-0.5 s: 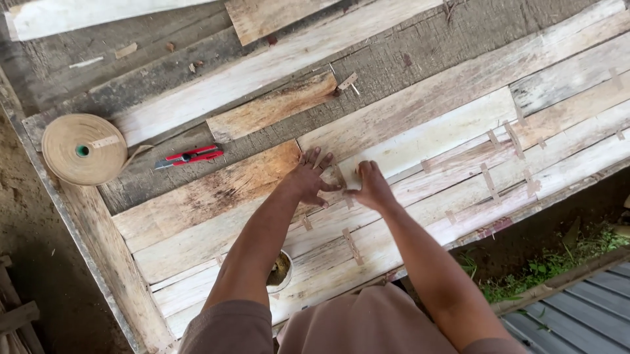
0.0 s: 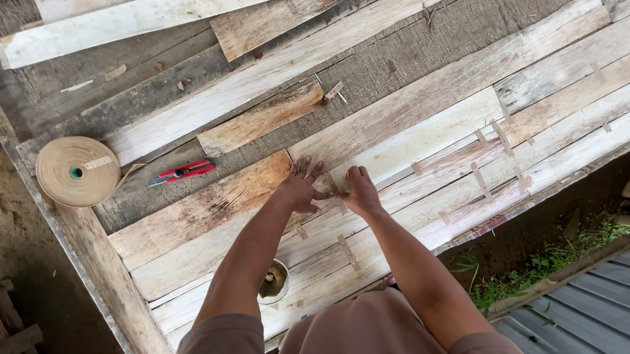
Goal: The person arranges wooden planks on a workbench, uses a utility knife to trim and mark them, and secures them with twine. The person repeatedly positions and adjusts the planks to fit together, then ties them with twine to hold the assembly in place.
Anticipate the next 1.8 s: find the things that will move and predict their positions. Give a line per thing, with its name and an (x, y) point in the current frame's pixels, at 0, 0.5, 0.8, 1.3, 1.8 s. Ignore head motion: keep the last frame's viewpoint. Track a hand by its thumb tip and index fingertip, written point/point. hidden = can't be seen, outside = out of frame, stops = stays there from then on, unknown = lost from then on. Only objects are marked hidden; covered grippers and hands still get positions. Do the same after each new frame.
strip of brown paper tape: (344, 207) (342, 205) (369, 218) (319, 264) (318, 286)
left hand: (321, 213)/(332, 196) (320, 207)/(331, 195) (319, 193)/(321, 186) (262, 260)/(249, 252) (270, 279)/(262, 277)
right hand: (336, 199)/(349, 182) (340, 193)/(350, 179) (352, 190)/(356, 183) (306, 254)/(312, 251) (298, 261)/(303, 262)

